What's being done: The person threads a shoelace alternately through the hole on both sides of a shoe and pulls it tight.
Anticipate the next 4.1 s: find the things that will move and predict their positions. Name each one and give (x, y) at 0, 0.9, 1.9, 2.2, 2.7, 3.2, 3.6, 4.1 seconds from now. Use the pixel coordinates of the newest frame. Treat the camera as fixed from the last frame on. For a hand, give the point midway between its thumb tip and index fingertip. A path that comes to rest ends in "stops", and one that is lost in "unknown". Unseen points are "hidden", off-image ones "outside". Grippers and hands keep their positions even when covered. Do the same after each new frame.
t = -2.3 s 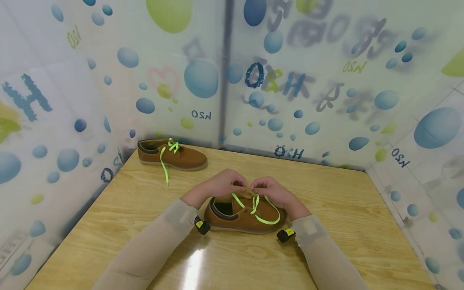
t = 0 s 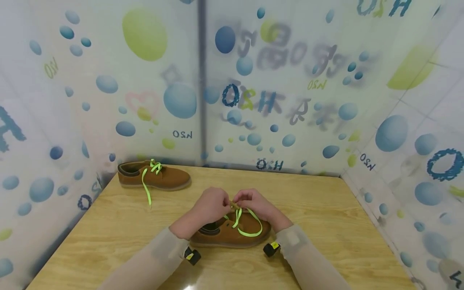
left hand: (224, 210) (218, 204) (213, 195) (211, 192) (208, 190) (205, 185) (207, 178) (209, 180)
right hand: (231, 204) (231, 206) (240, 207) (240, 206) (238, 199) (239, 202) (241, 209) (242, 209)

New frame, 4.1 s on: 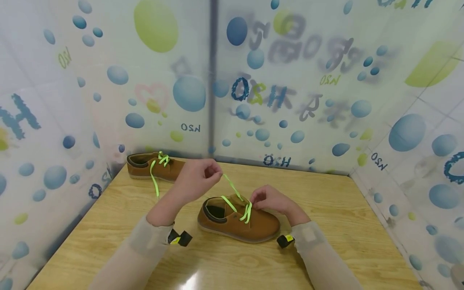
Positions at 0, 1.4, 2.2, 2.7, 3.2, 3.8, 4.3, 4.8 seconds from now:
neon green shoelace: (247, 210) (246, 206) (232, 206) (234, 209) (236, 208) (236, 216) (237, 215) (239, 206)
left hand: (217, 175) (230, 187) (230, 194) (225, 211) (228, 213) stops
right hand: (248, 205) (240, 187) (235, 217) stops

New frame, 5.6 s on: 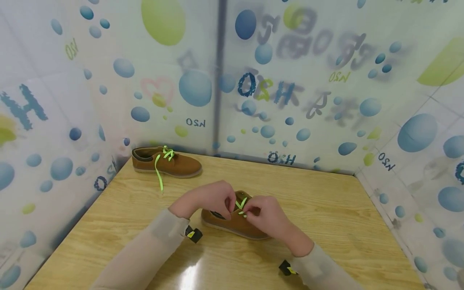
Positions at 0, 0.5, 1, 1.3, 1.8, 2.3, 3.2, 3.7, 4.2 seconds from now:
left hand: (226, 217) (225, 216) (226, 216) (226, 215) (226, 215) (226, 214) (221, 185) (220, 187) (211, 190)
right hand: (241, 213) (252, 209) (259, 206) (260, 207) (262, 226) (238, 242) (253, 205) (251, 199) (228, 198)

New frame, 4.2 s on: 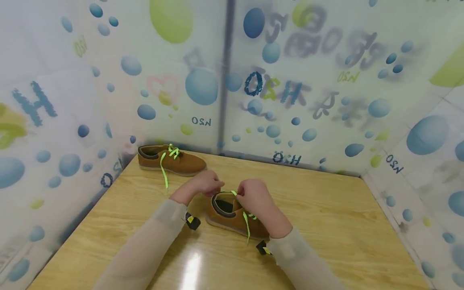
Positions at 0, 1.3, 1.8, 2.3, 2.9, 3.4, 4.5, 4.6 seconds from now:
neon green shoelace: (246, 215) (253, 204) (252, 206) (250, 207) stops
left hand: (216, 189) (223, 189) (242, 195) (241, 191) stops
right hand: (233, 198) (253, 180) (252, 190) (249, 198) (250, 198) (249, 198) (243, 196) (245, 194)

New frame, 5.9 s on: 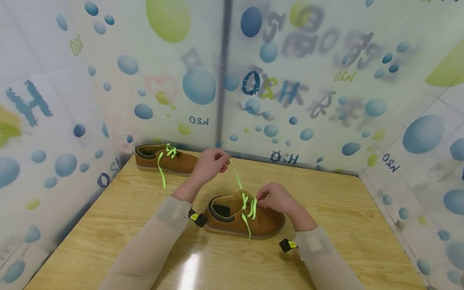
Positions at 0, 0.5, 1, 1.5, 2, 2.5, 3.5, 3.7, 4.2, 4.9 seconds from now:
brown leather shoe: (244, 217) (243, 217) (243, 217) (243, 217) (244, 217) (243, 217) (207, 213) (198, 210) (178, 201) (159, 187)
neon green shoelace: (249, 205) (249, 205) (249, 205) (249, 206) (249, 206) (248, 206) (210, 203) (200, 199) (180, 192) (160, 177)
left hand: (225, 159) (218, 157) (207, 176) (208, 185) (223, 198) (218, 212) (177, 205) (168, 201) (148, 193) (126, 177)
right hand: (253, 203) (253, 203) (253, 203) (253, 203) (264, 212) (267, 218) (233, 217) (224, 215) (204, 207) (185, 190)

